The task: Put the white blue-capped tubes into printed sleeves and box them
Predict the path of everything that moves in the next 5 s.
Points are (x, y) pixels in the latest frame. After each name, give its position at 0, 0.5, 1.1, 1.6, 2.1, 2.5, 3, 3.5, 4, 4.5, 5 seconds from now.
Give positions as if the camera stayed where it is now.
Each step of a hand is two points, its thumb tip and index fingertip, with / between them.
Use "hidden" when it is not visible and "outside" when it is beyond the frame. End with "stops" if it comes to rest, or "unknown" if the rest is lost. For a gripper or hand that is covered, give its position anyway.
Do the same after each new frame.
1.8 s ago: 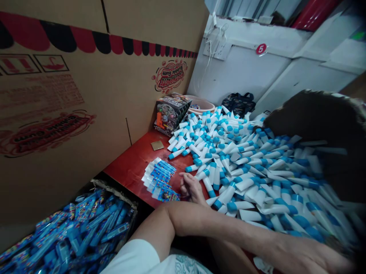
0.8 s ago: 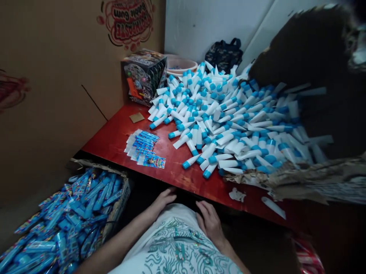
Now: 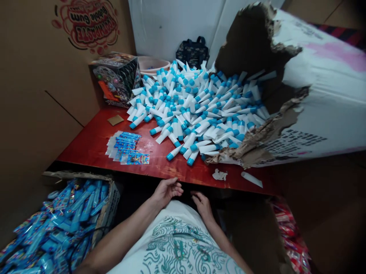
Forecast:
blue printed sleeve: (136, 158) (136, 158) (136, 158) (136, 158) (136, 168) (139, 171) (140, 173) (138, 165) (140, 157) (139, 150) (139, 146)
left hand: (178, 179)/(179, 184) (165, 192)/(166, 190) (157, 196)/(159, 194) (149, 194)/(152, 192) (133, 189)/(137, 188) (127, 180)/(130, 179) (135, 182)/(138, 181) (135, 173)/(139, 171) (141, 156)/(144, 160) unknown
right hand: (194, 194)/(190, 193) (240, 185)/(237, 180) (217, 172)/(218, 172) (169, 172)/(167, 170) (144, 177)/(138, 170) (148, 172)/(147, 174) (149, 177)/(147, 177) (152, 158)/(152, 161) (148, 164)/(144, 159) (144, 154)/(153, 161) (141, 147)/(144, 150)

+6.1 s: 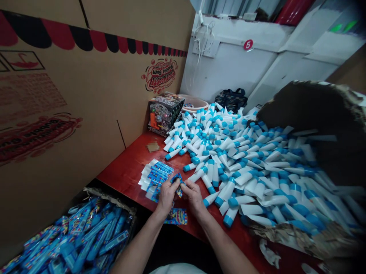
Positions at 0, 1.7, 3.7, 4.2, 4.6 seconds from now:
blue printed sleeve: (177, 182) hidden hidden (195, 182) (195, 182)
crumpled white tissue: (270, 254) (265, 245) (203, 186) (217, 212) (234, 239)
left hand: (180, 179)/(181, 182) (194, 180)/(184, 167) unknown
right hand: (180, 185)/(184, 192) (274, 254)/(266, 247) (205, 191)/(202, 198) (212, 207)/(206, 207) (249, 241)/(242, 245)

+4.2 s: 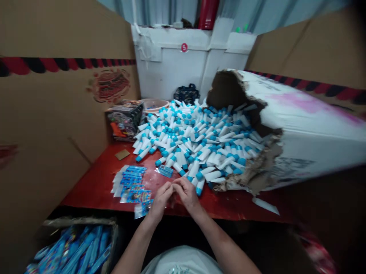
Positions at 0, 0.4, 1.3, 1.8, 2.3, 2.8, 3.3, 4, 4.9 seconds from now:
blue printed sleeve: (164, 172) (164, 172) (164, 172) (164, 178) (169, 193) (175, 195) (165, 197) (153, 195) (155, 196)
white tube with blue cap: (181, 180) (181, 180) (181, 180) (181, 180) (181, 180) (181, 180) (182, 180) (177, 188) (176, 199)
crumpled white tissue: (185, 187) (200, 203) (239, 201) stops
left hand: (174, 186)/(175, 193) (206, 203)/(201, 212) (184, 211)/(184, 222) (162, 199)/(162, 191) (175, 194)/(175, 188) (178, 196)/(178, 194) (161, 190)/(161, 191) (150, 187)/(149, 190) (154, 191)/(155, 194)
right hand: (174, 183)/(171, 186) (205, 197)/(203, 202) (179, 179)/(180, 181) (169, 181)/(170, 182) (180, 194)/(181, 187) (179, 197)/(184, 203) (185, 184)/(179, 178) (173, 195)/(172, 186) (180, 206)/(174, 193)

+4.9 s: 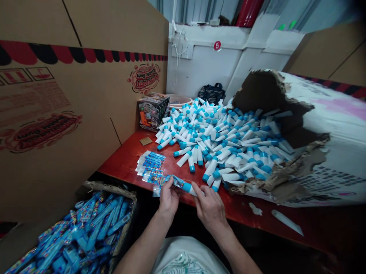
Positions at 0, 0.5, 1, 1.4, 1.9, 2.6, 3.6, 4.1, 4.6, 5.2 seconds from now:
blue printed sleeve: (174, 181) (174, 176) (174, 170) (168, 166) (175, 172) (109, 198) hidden hidden hidden hidden
blue printed sleeve: (160, 191) (160, 191) (160, 191) (160, 191) (160, 191) (167, 191) (183, 173) (182, 169) (169, 162) (167, 162)
white tube with blue cap: (192, 190) (192, 186) (185, 181) (182, 179) (178, 175) (110, 199) hidden hidden hidden hidden
left hand: (174, 176)/(175, 179) (172, 173)/(176, 175) (180, 173)/(187, 173) (176, 171)/(185, 171) (174, 168)/(176, 168) (117, 197)/(113, 192) (186, 173)/(186, 175) (180, 168)/(182, 170) (167, 158)/(167, 162) (165, 160)/(165, 162)
right hand: (197, 195)/(193, 182) (194, 191)/(191, 179) (189, 186)/(186, 175) (186, 184)/(186, 186) (184, 188)/(184, 189) (177, 186)/(177, 185) (191, 176)/(190, 176) (187, 168)/(184, 166) (178, 156)/(178, 159) (197, 147)/(197, 146)

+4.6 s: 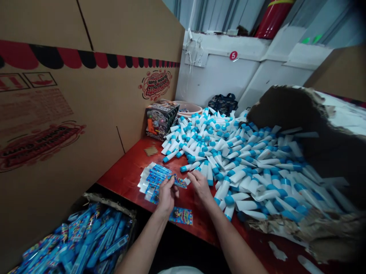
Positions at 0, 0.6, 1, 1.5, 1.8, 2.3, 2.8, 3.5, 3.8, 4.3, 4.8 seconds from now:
blue printed sleeve: (177, 181) (174, 181) (188, 192) (182, 191) (179, 193) (181, 188) (179, 201) (136, 221) hidden hidden hidden
blue printed sleeve: (180, 215) (180, 215) (180, 215) (180, 215) (180, 215) (180, 215) (180, 215) (172, 214) (176, 208) (182, 196) (179, 190)
white tube with blue cap: (190, 167) (201, 170) (210, 189) (200, 194) (195, 192) (188, 190) (177, 195) (137, 214) hidden hidden hidden
left hand: (176, 177)/(175, 181) (172, 179)/(173, 181) (185, 186)/(186, 188) (187, 185)/(191, 185) (184, 185)/(193, 187) (189, 188)/(198, 190) (168, 185)/(172, 184) (133, 210)/(137, 205) (97, 227)/(81, 222) (187, 206)/(186, 202) (179, 187)/(178, 190)
right hand: (188, 175)/(186, 178) (212, 169)/(211, 167) (227, 194)/(224, 191) (214, 204)/(213, 204) (208, 200)/(208, 203) (193, 197)/(194, 205) (183, 204)/(183, 211) (174, 215)/(173, 222) (185, 210)/(185, 210) (191, 207)/(191, 204) (189, 185)/(187, 190)

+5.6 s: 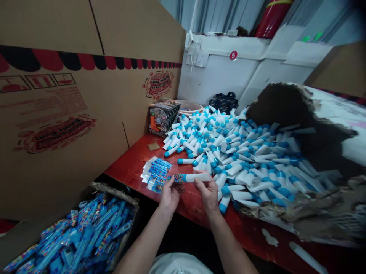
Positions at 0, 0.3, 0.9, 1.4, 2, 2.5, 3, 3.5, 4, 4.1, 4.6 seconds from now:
blue printed sleeve: (177, 178) (177, 180) (171, 179) (175, 175) (169, 186) (135, 196) hidden hidden hidden hidden hidden
blue printed sleeve: (156, 186) (156, 186) (156, 186) (156, 186) (156, 186) (156, 186) (160, 188) (168, 189) (173, 179) (175, 178) (178, 173)
white tube with blue cap: (197, 177) (196, 182) (183, 186) (179, 183) (171, 187) (136, 196) hidden hidden hidden hidden hidden
left hand: (175, 175)/(176, 177) (176, 177)/(180, 177) (173, 176)/(186, 178) (173, 176)/(174, 171) (166, 178)/(167, 177) (141, 197)/(141, 192) unknown
right hand: (196, 178)/(195, 172) (197, 184)/(197, 176) (188, 190)/(183, 196) (180, 191)/(181, 199) (170, 191)/(173, 201) (153, 203)/(156, 208) (169, 189)/(171, 189) (179, 185)/(179, 186) (179, 178)/(178, 183) (182, 177)/(181, 183) (183, 174)/(182, 174)

